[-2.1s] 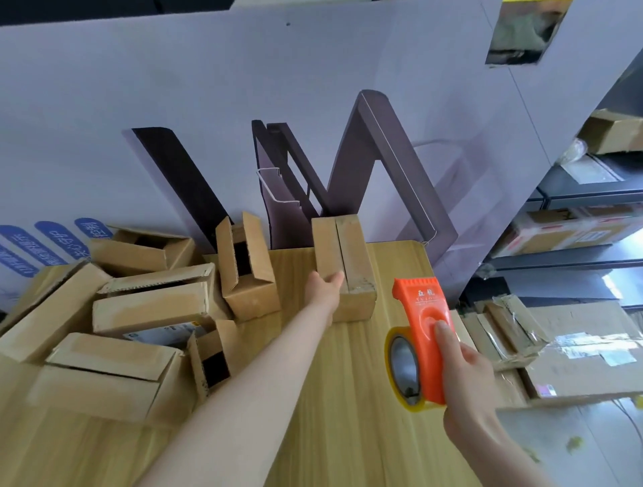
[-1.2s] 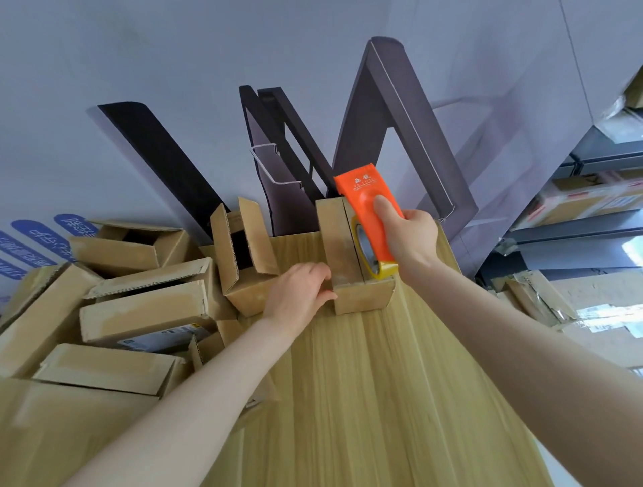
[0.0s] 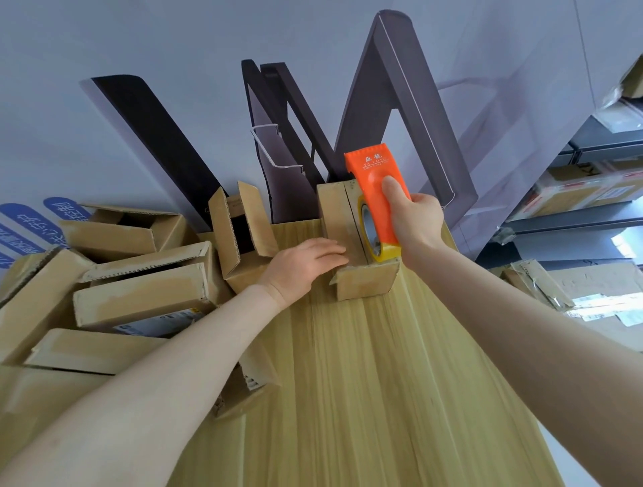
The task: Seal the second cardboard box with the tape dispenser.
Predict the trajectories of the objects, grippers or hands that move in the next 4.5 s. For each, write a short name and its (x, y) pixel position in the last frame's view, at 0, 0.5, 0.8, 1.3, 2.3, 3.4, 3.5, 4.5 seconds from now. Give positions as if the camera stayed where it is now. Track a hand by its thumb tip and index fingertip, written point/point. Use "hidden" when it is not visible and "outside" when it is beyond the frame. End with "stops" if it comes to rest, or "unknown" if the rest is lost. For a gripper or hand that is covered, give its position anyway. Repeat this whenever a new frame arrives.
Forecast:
orange tape dispenser: (379, 201) (378, 200) (377, 201) (399, 213) outside outside outside outside
small cardboard box with black lettering: (241, 380) (241, 380) (241, 380) (241, 380) outside outside stops
left hand: (320, 261)/(342, 257) (350, 279)/(341, 265) (356, 277)/(343, 267) (241, 285)/(276, 266) outside outside outside outside
right hand: (390, 172)/(389, 200) (388, 176)/(388, 206) (387, 180)/(390, 211) (420, 190)/(406, 228) outside outside outside outside

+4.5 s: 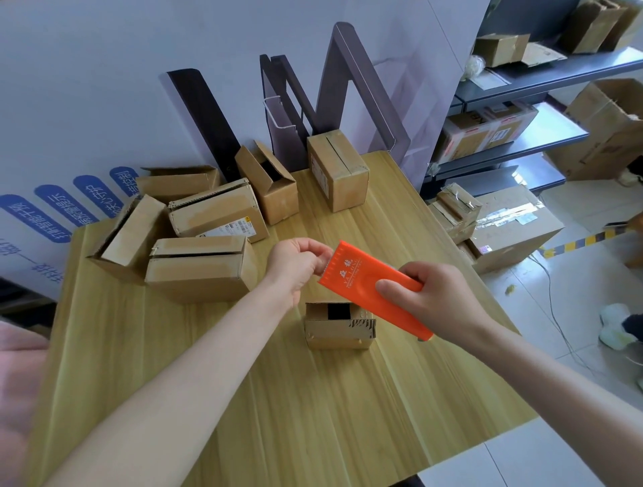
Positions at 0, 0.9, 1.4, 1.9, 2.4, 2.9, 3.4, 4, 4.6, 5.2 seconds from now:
orange tape dispenser: (377, 289) (433, 291) (423, 303) (414, 311) (414, 312) (414, 315) (418, 318) (409, 317) (417, 320) (413, 286)
small cardboard box with black lettering: (340, 321) (340, 321) (340, 321) (340, 321) (340, 321) (340, 321) (345, 320) (344, 319) (343, 319) (328, 357)
left hand: (321, 269)/(330, 257) (282, 296)/(285, 293) (285, 305)/(288, 305) (290, 317)/(291, 316) (295, 317)/(295, 316) (313, 310)/(295, 301) (362, 295)/(352, 307) (362, 295)/(353, 309) (366, 308)/(358, 299) (327, 264)/(340, 264)
right hand: (377, 282)/(393, 294) (410, 278)/(436, 286) (401, 292)/(425, 296) (398, 302)/(422, 304) (399, 304)/(421, 307) (400, 304)/(420, 310) (414, 312)/(427, 318) (395, 307)/(418, 307) (400, 302)/(421, 310) (424, 284)/(430, 292)

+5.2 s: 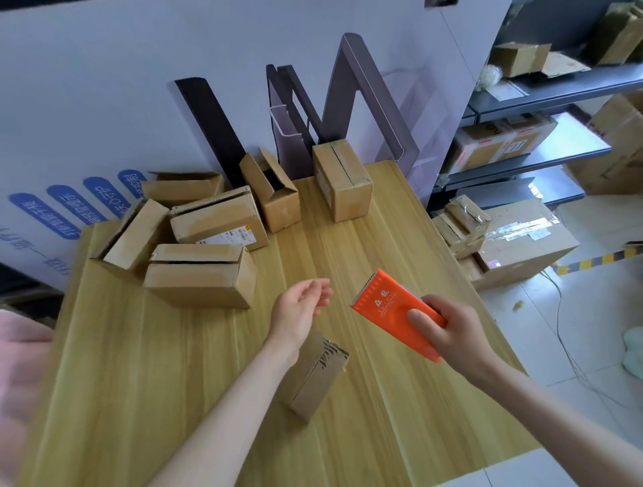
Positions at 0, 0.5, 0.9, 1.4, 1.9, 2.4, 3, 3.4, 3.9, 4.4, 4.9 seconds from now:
orange tape dispenser: (400, 314) (383, 319) (375, 318) (399, 330) (413, 379) (384, 372) (373, 342) (371, 344) (361, 320) stops
small cardboard box with black lettering: (314, 377) (314, 377) (314, 377) (314, 377) (314, 377) (314, 377) (318, 380) (319, 371) (323, 351) (331, 351) (331, 352)
left hand: (317, 283)/(330, 284) (341, 283)/(342, 283) (335, 284)/(331, 285) (300, 267)/(299, 271) (304, 317)/(301, 321) (306, 329)/(304, 333) (311, 343)/(307, 340) (306, 339)/(303, 341) (307, 338)/(288, 331) (315, 326)/(316, 311) (316, 326)/(313, 305)
right hand: (410, 313)/(417, 322) (395, 318)/(409, 327) (386, 316)/(403, 324) (405, 323)/(418, 334) (411, 361)/(429, 377) (382, 355)/(404, 373) (358, 326)/(371, 332) (368, 328)/(388, 342) (372, 303)/(368, 330) stops

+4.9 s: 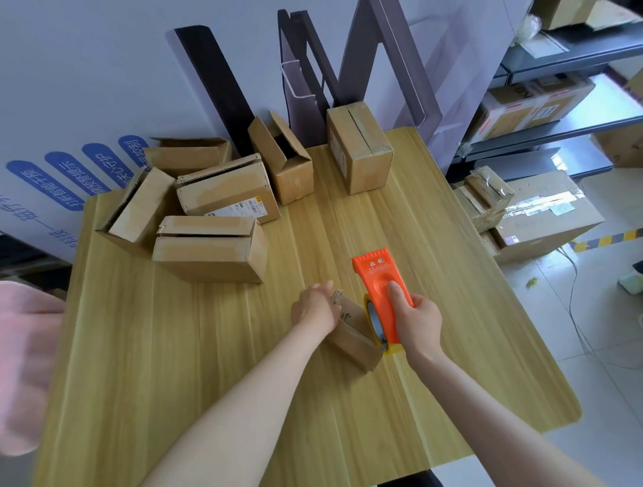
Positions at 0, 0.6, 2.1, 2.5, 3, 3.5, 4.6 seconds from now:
orange tape dispenser: (383, 300) (382, 301) (378, 284) (390, 290) (380, 307) (433, 312) (383, 291)
small cardboard box with black lettering: (352, 330) (349, 331) (333, 323) (331, 328) (331, 328) (331, 328) (333, 321)
left hand: (333, 303)/(330, 281) (313, 322)/(297, 318) (308, 323)/(308, 331) (313, 256)/(341, 271) (334, 264)/(334, 266) (281, 272)/(283, 264) (322, 293)/(308, 286)
right hand: (393, 281)/(391, 312) (392, 281)/(392, 311) (386, 271)/(383, 295) (399, 284)/(397, 294) (386, 299)/(399, 313) (434, 298)/(451, 312) (376, 279)/(395, 286)

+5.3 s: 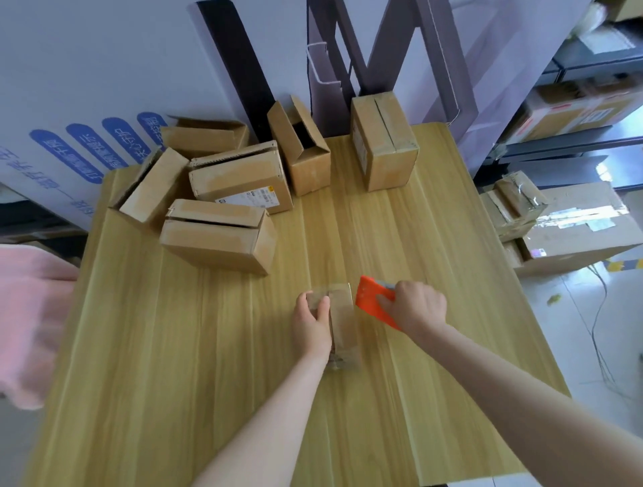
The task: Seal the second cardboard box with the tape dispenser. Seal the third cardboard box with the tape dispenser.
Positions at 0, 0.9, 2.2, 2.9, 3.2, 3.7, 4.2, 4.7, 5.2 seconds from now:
orange tape dispenser: (387, 304) (371, 302) (368, 301) (414, 306) (442, 281) (455, 214) (420, 180) (417, 203) (405, 245)
small cardboard box with black lettering: (337, 325) (346, 339) (344, 335) (346, 319) (380, 260) (398, 193) stops
plain narrow cardboard box: (300, 148) (300, 148) (300, 148) (300, 148) (300, 148) (300, 148) (302, 148) (319, 172) (326, 262)
left hand: (323, 297)/(312, 293) (324, 322)/(322, 289) (315, 315)/(308, 305) (347, 330)/(321, 318) (375, 270)/(372, 265) (399, 197)/(374, 198) (315, 125)/(271, 112) (339, 163)/(303, 140) (342, 262)/(317, 219)
right hand: (383, 290)/(398, 300) (383, 283)/(374, 311) (379, 282)/(373, 311) (432, 292)/(417, 320) (460, 268)/(448, 297) (472, 201)/(461, 226) (434, 167)/(424, 186) (433, 189)/(418, 210) (423, 231)/(407, 257)

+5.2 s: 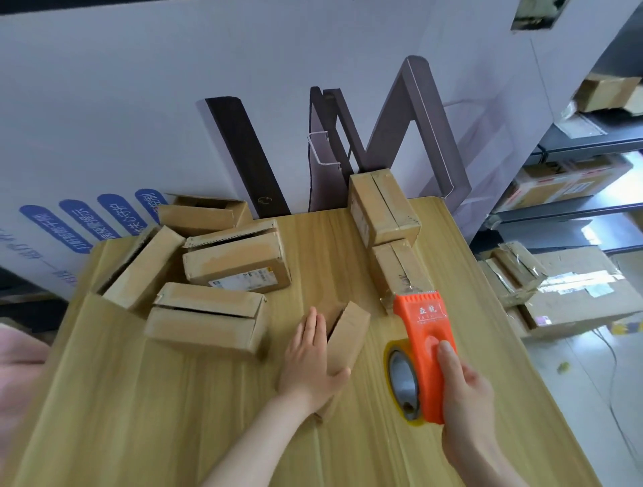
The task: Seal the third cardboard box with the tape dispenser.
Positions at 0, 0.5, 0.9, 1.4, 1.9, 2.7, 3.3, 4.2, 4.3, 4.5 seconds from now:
orange tape dispenser: (422, 356) outside outside outside outside outside (388, 484) (378, 480) stops
plain narrow cardboard box: (330, 359) (313, 485) (300, 482) stops
left hand: (348, 360)/(319, 309) outside/(333, 448) (260, 411)/(304, 423) (284, 404)/(288, 406) (265, 369)/(267, 370) (167, 470)/(169, 476) (179, 473)/(180, 477) (225, 474)/(230, 476) (225, 471)/(233, 468) (209, 471)/(215, 466)
right hand: (442, 341)/(426, 370) (426, 472)/outside outside outside outside outside (353, 464)/(392, 459) (356, 463)/(390, 465) stops

